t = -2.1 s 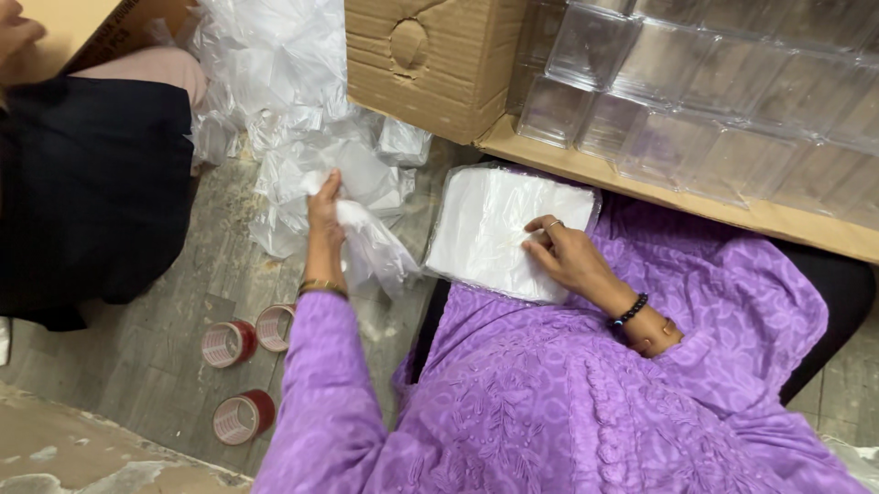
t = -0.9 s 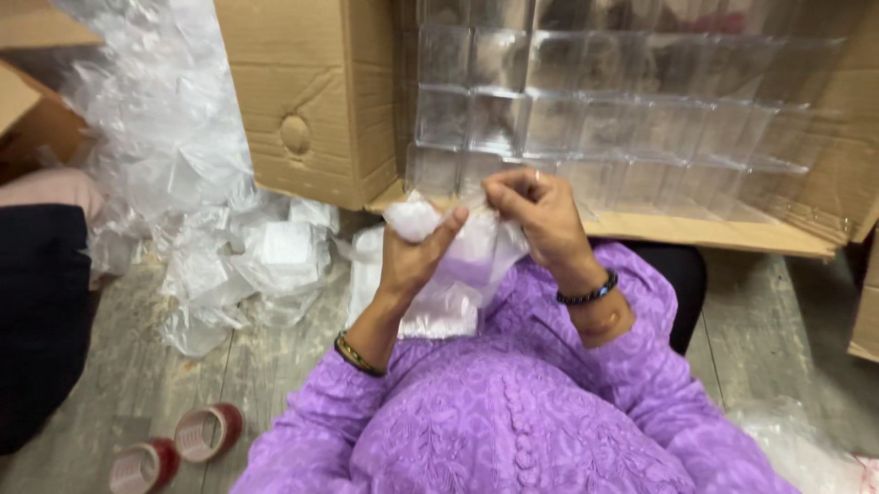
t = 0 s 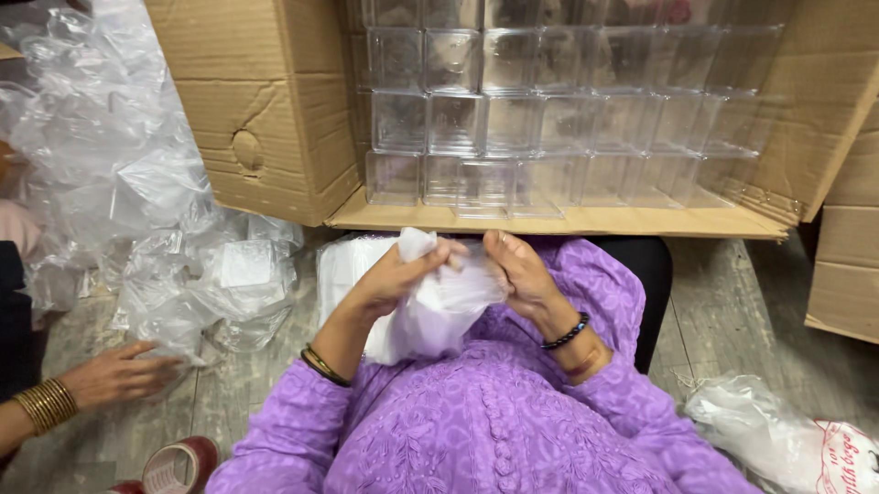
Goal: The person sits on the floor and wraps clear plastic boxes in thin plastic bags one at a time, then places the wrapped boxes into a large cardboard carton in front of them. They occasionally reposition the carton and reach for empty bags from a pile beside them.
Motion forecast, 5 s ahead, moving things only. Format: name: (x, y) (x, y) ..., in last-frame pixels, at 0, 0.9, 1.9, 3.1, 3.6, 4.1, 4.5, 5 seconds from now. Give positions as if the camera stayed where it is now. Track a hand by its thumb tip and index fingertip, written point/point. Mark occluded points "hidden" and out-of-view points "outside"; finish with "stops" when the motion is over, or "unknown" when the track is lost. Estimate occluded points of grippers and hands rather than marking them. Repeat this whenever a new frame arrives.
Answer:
bunch of thin plastic bags: (437, 288) (405, 239) (361, 306) (237, 332) (453, 232) (447, 255) (447, 260) (422, 289)
clear plastic box: (488, 188) (461, 197) (390, 304) hidden hidden hidden hidden hidden
clear plastic box: (541, 188) (541, 188) (541, 188) (549, 188) (515, 185) stops
left hand: (445, 255)/(453, 265) (425, 188)/(433, 181) (344, 275)/(367, 280) (222, 258)/(238, 261) (455, 193)/(465, 183) (465, 221)/(454, 240) (468, 225)/(466, 229) (435, 239)/(439, 239)
right hand: (489, 246)/(483, 253) (490, 184)/(489, 190) (389, 244)/(381, 250) (547, 196)/(595, 155) (492, 220)/(500, 185) (483, 229)/(484, 217) (489, 229)/(487, 238) (532, 238)/(526, 229)

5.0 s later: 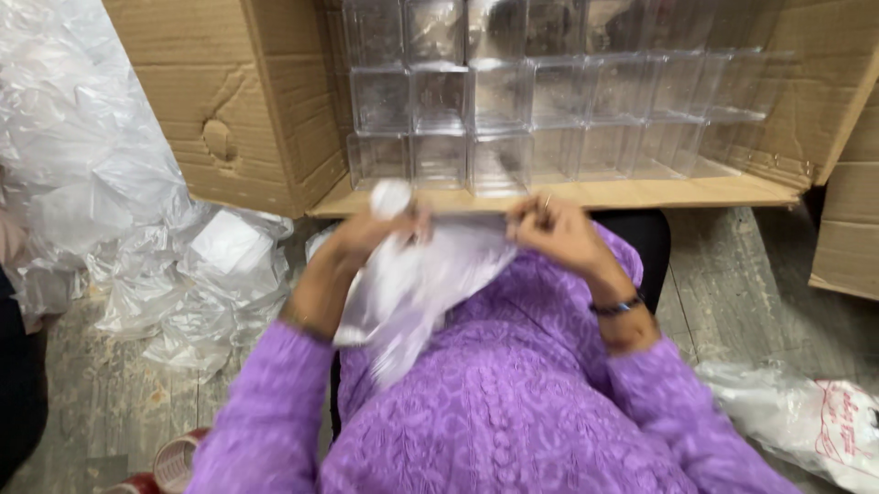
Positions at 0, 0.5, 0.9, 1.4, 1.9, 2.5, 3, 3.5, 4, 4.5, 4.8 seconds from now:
bunch of thin plastic bags: (412, 274) (460, 200) (411, 305) (224, 325) (180, 198) outside (333, 3) (331, 2) (335, 10) (343, 124) (356, 190)
clear plastic box: (500, 165) (500, 165) (452, 242) hidden hidden hidden hidden hidden hidden hidden hidden
clear plastic box: outside outside outside outside outside outside outside outside outside (384, 67) (393, 135)
left hand: (423, 222)/(427, 221) (469, 147)/(473, 146) (409, 273)/(430, 262) (148, 256)/(186, 271) (221, 90)/(205, 110) outside outside outside outside (383, 79)/(367, 75) (390, 160)/(365, 168)
right hand: (523, 216)/(518, 207) (536, 129)/(533, 147) (443, 194)/(434, 203) (398, 236)/(404, 238) outside outside outside outside outside outside outside

